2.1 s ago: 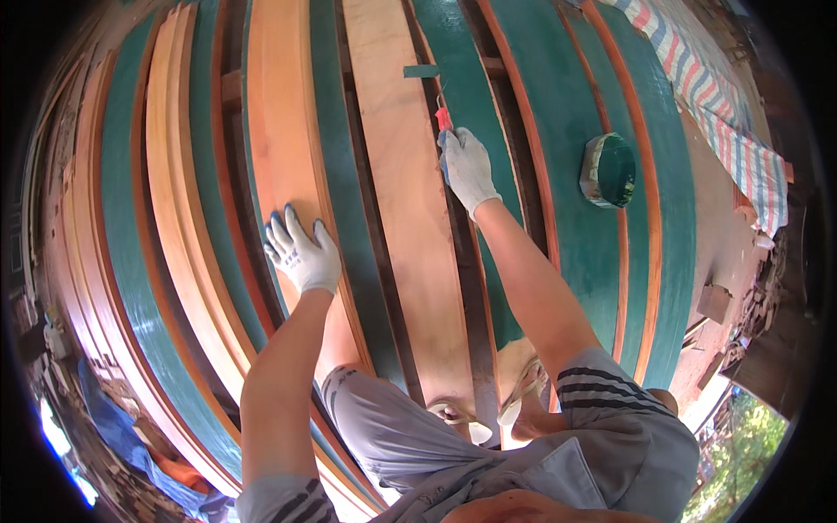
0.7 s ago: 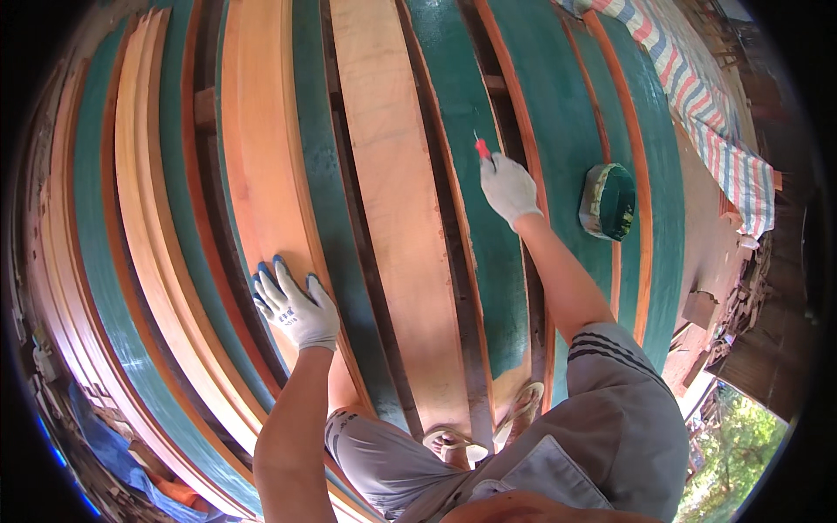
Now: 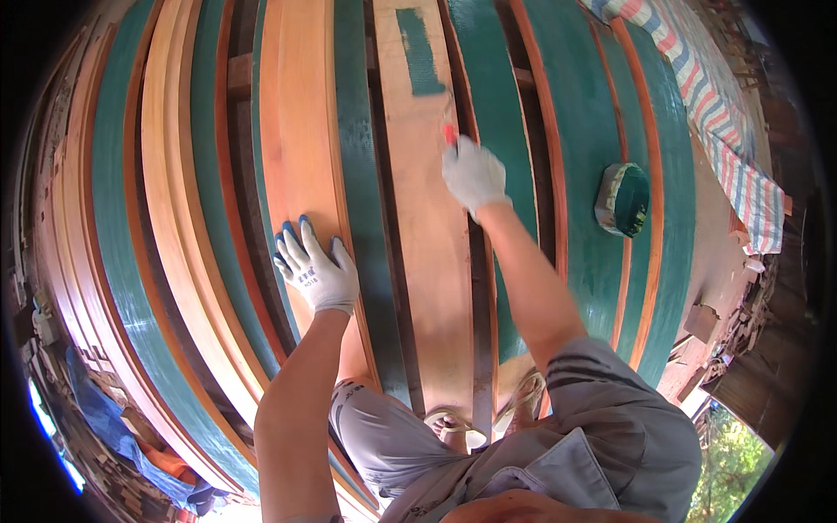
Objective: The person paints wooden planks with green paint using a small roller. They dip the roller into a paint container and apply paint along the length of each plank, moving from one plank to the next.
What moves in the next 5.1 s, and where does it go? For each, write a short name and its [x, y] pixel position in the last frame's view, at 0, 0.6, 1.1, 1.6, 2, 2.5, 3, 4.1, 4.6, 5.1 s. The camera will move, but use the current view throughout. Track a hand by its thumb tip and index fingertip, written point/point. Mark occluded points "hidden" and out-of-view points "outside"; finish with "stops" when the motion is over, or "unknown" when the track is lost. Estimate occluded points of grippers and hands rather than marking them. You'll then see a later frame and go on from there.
small paint roller with red handle: [443, 118] [461, 234] [456, 306] outside [454, 214] [507, 45] outside [486, 53] [482, 69] [499, 98]
left hand: [333, 242]/[301, 219] [316, 204]/[296, 203] [321, 200]/[295, 186] unknown
right hand: [450, 146]/[457, 155] [459, 273]/[468, 272] [462, 335]/[472, 333] [412, 20]/[418, 26] [462, 239]/[470, 244] [513, 71]/[513, 81] outside/[470, 2] [493, 60]/[498, 69] [488, 91]/[493, 100] [506, 124]/[513, 131]

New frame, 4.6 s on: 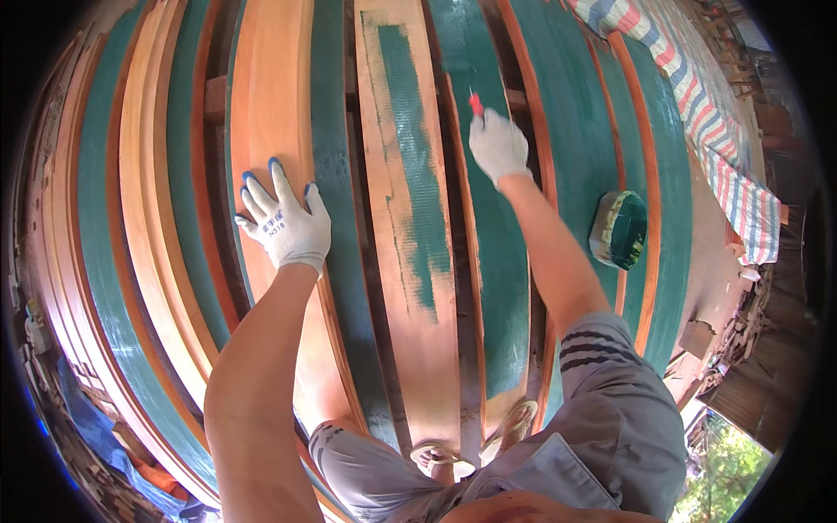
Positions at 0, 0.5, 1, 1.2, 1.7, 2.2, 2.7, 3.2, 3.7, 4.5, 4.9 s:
small paint roller with red handle: [471, 92] [489, 125] [496, 165] [499, 239] [503, 264] [525, 310] [505, 46] [525, 168] [507, 75] [515, 130] [515, 275]
right hand: [477, 117]/[483, 125] [495, 154]/[503, 160] [502, 199]/[508, 201] [504, 272]/[511, 270] [504, 295]/[512, 292] [524, 342]/[528, 341] [510, 66]/[513, 75] [530, 204]/[538, 199] [508, 90]/[498, 104] [519, 152]/[508, 173] [523, 289]/[512, 311]

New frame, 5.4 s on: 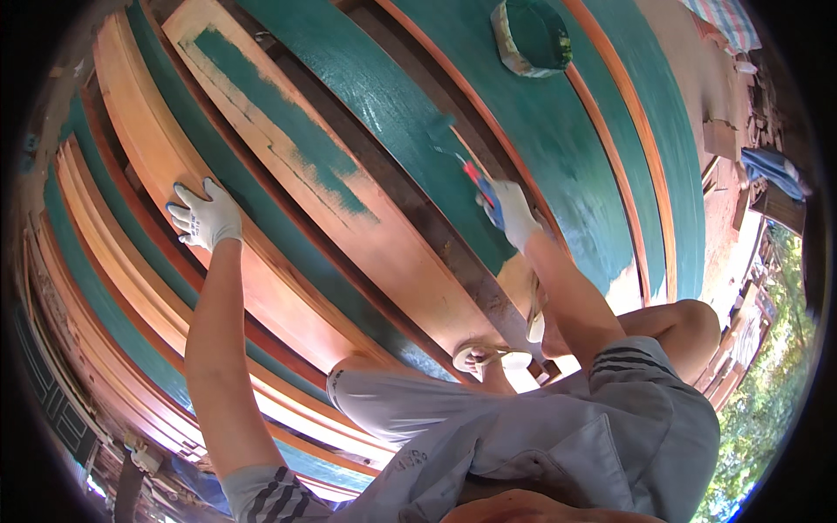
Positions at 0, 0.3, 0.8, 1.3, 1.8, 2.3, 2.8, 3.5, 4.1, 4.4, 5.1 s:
small paint roller with red handle: [462, 160] [485, 184] [521, 255] [532, 270] [534, 285] [527, 288] [558, 36] [564, 64] [548, 39] [538, 60] [534, 59]
left hand: [206, 179]/[174, 186] [204, 175]/[173, 181] [199, 174]/[169, 182] [195, 174]/[166, 183] [199, 172]/[171, 179] [246, 246]/[219, 246] [281, 269]/[251, 268] [285, 262]/[256, 260] [264, 288]/[235, 289] [278, 276]/[249, 276] [279, 278]/[249, 279]
right hand: [483, 178]/[480, 199] [500, 209]/[503, 223] [540, 264]/[533, 278] [548, 285]/[538, 290] [547, 301]/[541, 310] [545, 306]/[539, 320] [573, 48]/[582, 57] [579, 72]/[579, 75] [569, 65]/[558, 74] [551, 78]/[542, 90] [543, 77]/[542, 92]

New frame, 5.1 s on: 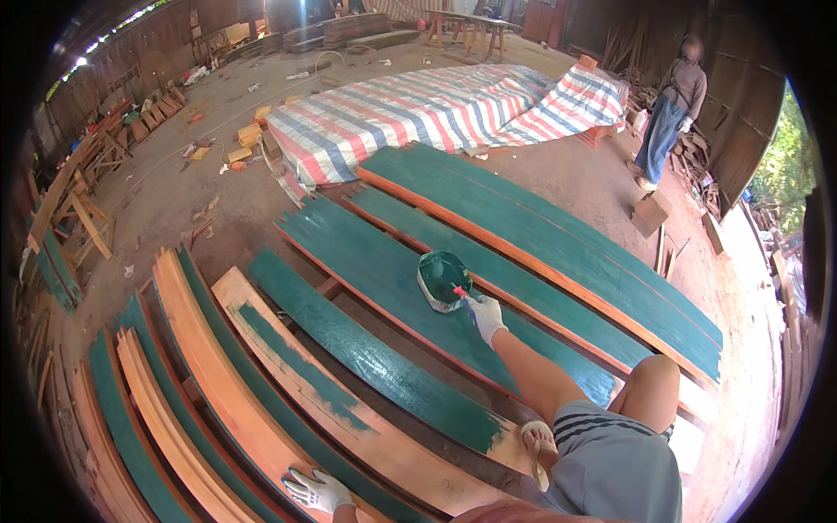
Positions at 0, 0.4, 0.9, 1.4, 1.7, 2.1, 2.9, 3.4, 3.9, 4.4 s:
small paint roller with red handle: [454, 286] [455, 278] [463, 268] [467, 267] [463, 271] [466, 273] [463, 269] [447, 248] [301, 363] [383, 429]
right hand: [464, 295]/[468, 306] [465, 291]/[464, 304] [476, 279]/[466, 288] [478, 283]/[475, 288] [471, 289]/[470, 292] [471, 294]/[475, 290] [473, 292]/[477, 286] [461, 281]/[461, 271] [316, 379]/[322, 368] [398, 452]/[401, 441]

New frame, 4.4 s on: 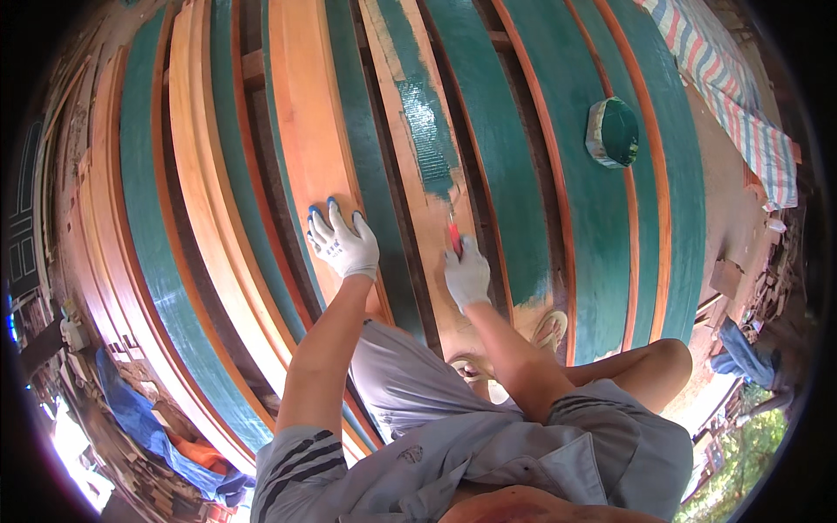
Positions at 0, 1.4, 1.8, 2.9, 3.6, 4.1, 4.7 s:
small paint roller with red handle: [451, 218] [425, 101] outside [429, 132] outside outside outside
left hand: [354, 216]/[331, 201] [332, 206]/[301, 192] [338, 212]/[305, 197] stops
right hand: [448, 252]/[458, 243] [428, 123]/[437, 122] [401, 13]/[407, 22] [432, 157]/[439, 161] outside outside outside

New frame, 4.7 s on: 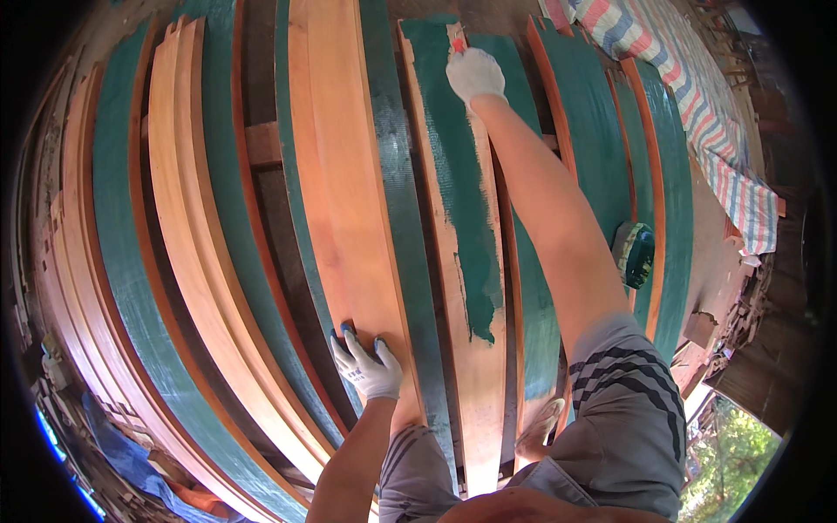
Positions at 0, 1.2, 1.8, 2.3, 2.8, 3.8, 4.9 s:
small paint roller with red handle: [455, 38] [482, 236] [455, 79] [442, 58] [433, 77] [475, 352] [475, 134]
left hand: [377, 344]/[344, 327] [373, 343]/[340, 329] [378, 341]/[344, 325] [377, 347]/[344, 330] [377, 343]/[342, 327] [365, 325]/[335, 312] [375, 352]/[345, 340]
right hand: [454, 59]/[460, 66] [485, 264]/[490, 266] [463, 105]/[467, 114] [443, 77]/[448, 87] [438, 95]/[442, 104] [477, 380]/[482, 374] [483, 158]/[485, 163]

